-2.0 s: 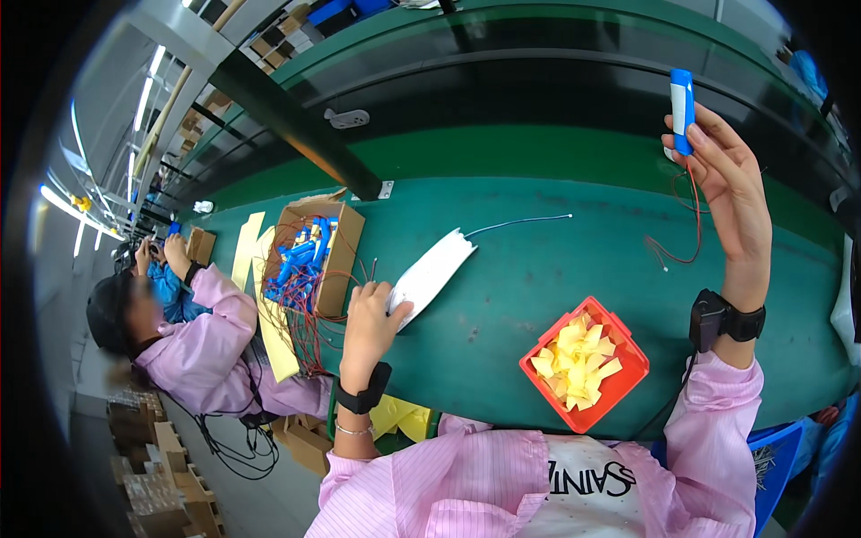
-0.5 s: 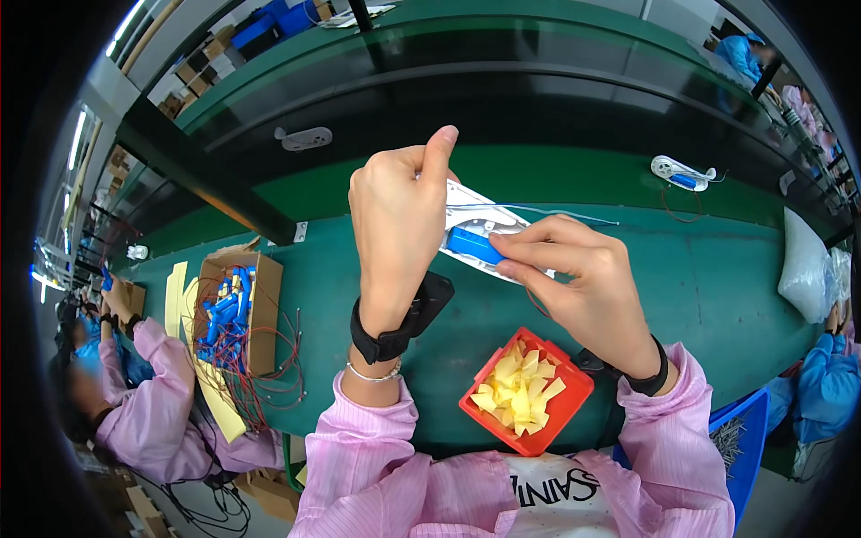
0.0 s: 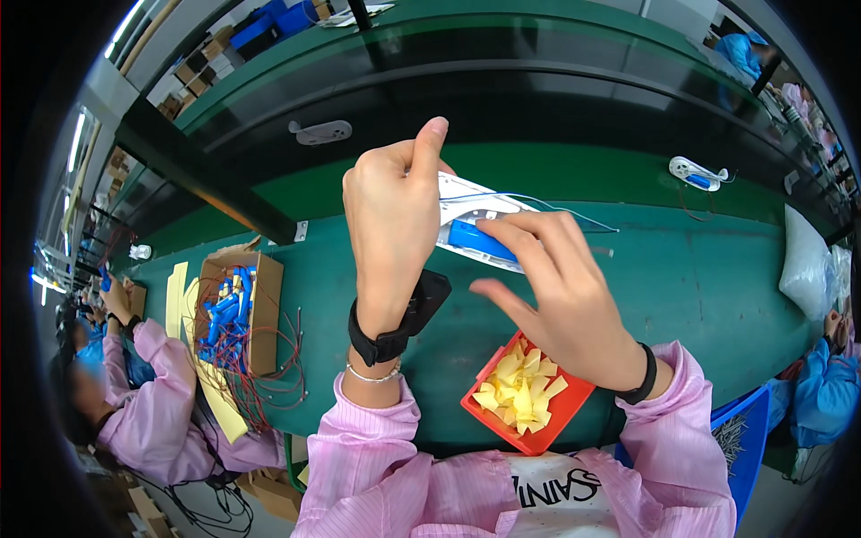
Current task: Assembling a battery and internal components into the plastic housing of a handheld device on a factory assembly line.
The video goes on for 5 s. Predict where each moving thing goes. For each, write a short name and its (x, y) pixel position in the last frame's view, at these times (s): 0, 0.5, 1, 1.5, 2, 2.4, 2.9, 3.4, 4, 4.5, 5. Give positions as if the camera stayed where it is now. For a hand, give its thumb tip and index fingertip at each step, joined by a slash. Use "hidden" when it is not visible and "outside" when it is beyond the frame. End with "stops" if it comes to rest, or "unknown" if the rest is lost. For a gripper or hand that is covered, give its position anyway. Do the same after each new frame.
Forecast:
blue battery with wire lead: (480, 241) (522, 198) hidden hidden hidden hidden hidden hidden hidden hidden hidden
white plastic housing: (484, 222) (514, 187) (754, 151) stops
blue battery with wire lead: hidden hidden hidden hidden (330, 178) (555, 152) (534, 162) (539, 162) (542, 162) (553, 153) (556, 156)
left hand: (443, 120)/(439, 181) (509, 169)/(505, 183) (459, 155)/(450, 141) (253, 297)/(240, 293) (341, 197)/(313, 173) (543, 164)/(532, 146) (514, 161)/(507, 157) (512, 163)/(509, 151) (519, 162)/(513, 158) (520, 155)/(528, 157) (543, 158)/(539, 155)
right hand: (501, 276)/(493, 231) (546, 219)/(530, 186) (589, 174)/(573, 146) (580, 167)/(562, 149) (549, 191)/(530, 166) (545, 190)/(540, 133) (539, 195)/(540, 125) (540, 194)/(540, 138) (549, 198)/(549, 135) (562, 187)/(539, 143) (569, 195)/(547, 146)

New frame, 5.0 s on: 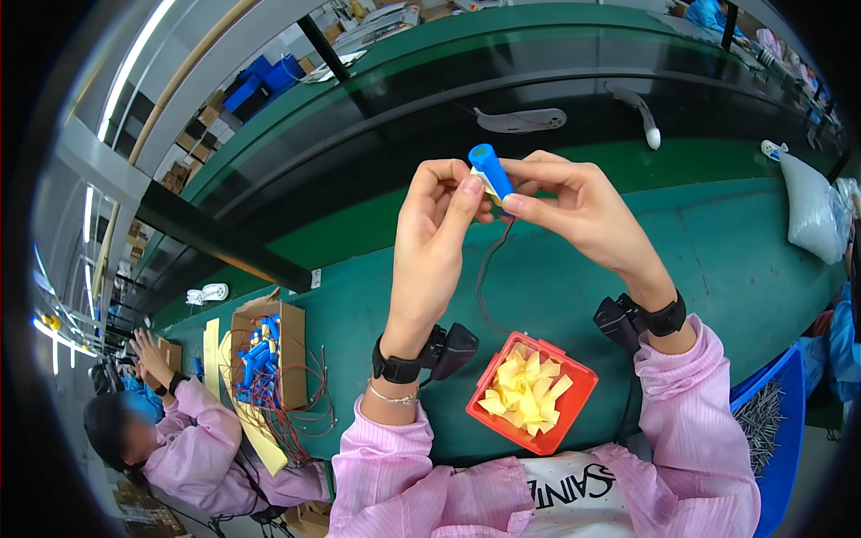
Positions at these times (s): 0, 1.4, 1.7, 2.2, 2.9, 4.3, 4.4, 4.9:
blue battery with wire lead: (492, 175) (776, 109) (693, 81) (601, 104) (513, 158) (486, 170) (490, 177) (547, 184)
white plastic housing: (521, 121) (552, 103) (469, 136) (462, 154) (512, 161) (477, 150) (490, 155) (568, 164)
left hand: (474, 181)/(477, 178) (539, 116)/(540, 110) (471, 130)/(474, 111) (453, 138)/(466, 126) (466, 150)/(509, 152) (436, 143)/(493, 122) (441, 139)/(503, 124) (559, 192)/(542, 156)
right hand: (510, 206)/(486, 168) (778, 124)/(775, 106) (701, 104)/(693, 73) (607, 129)/(591, 94) (521, 179)/(510, 150) (513, 196)/(511, 166) (520, 177)/(528, 136) (552, 145)/(544, 121)

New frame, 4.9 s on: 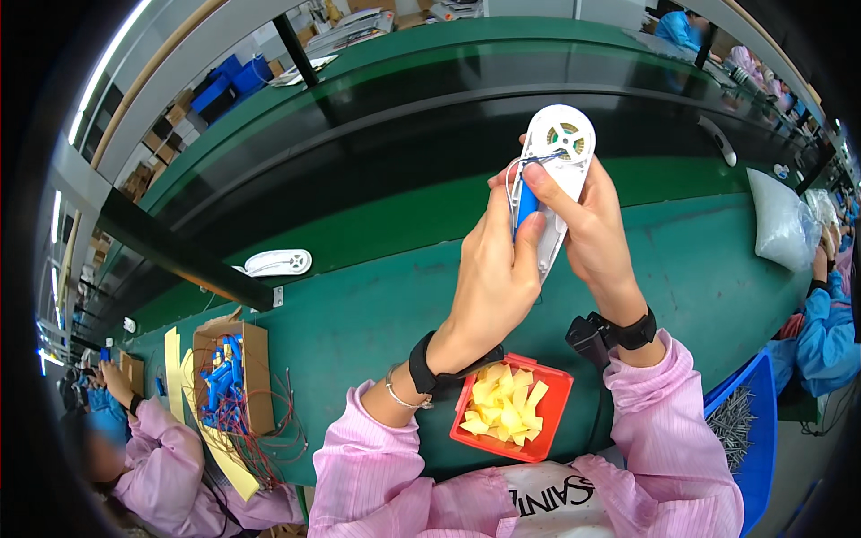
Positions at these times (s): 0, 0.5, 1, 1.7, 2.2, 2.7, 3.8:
blue battery with wire lead: (525, 204) (456, 199) (398, 197) stops
white plastic housing: (549, 186) (387, 169) (415, 184) stops
blue battery with wire lead: hidden hidden hidden (451, 227) (472, 216) (472, 210) (652, 108)
left hand: (539, 215)/(522, 176) (418, 170)/(424, 165) (235, 363)/(221, 366) (456, 247)/(437, 228) (451, 218)/(445, 207) (450, 217)/(445, 213) (440, 196)/(435, 188)
right hand: (535, 167)/(527, 141) (565, 171)/(531, 147) (550, 191)/(516, 181) (463, 236)/(441, 205) (473, 230)/(463, 197) (474, 230)/(467, 193) (657, 113)/(639, 88)

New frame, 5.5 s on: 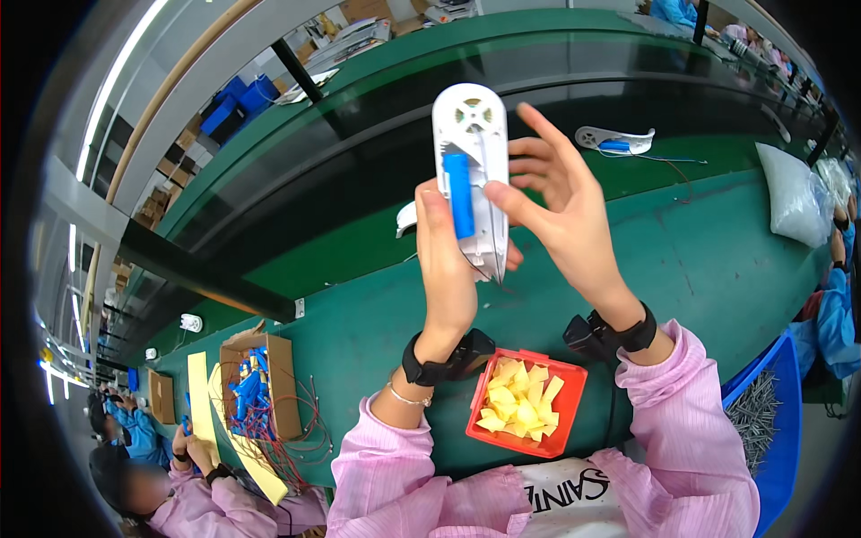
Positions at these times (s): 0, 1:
white plastic housing: (472, 178) (486, 199)
left hand: (430, 192)/(476, 185) (356, 248)/(360, 242)
right hand: (499, 186)/(508, 128) (532, 213)/(527, 173)

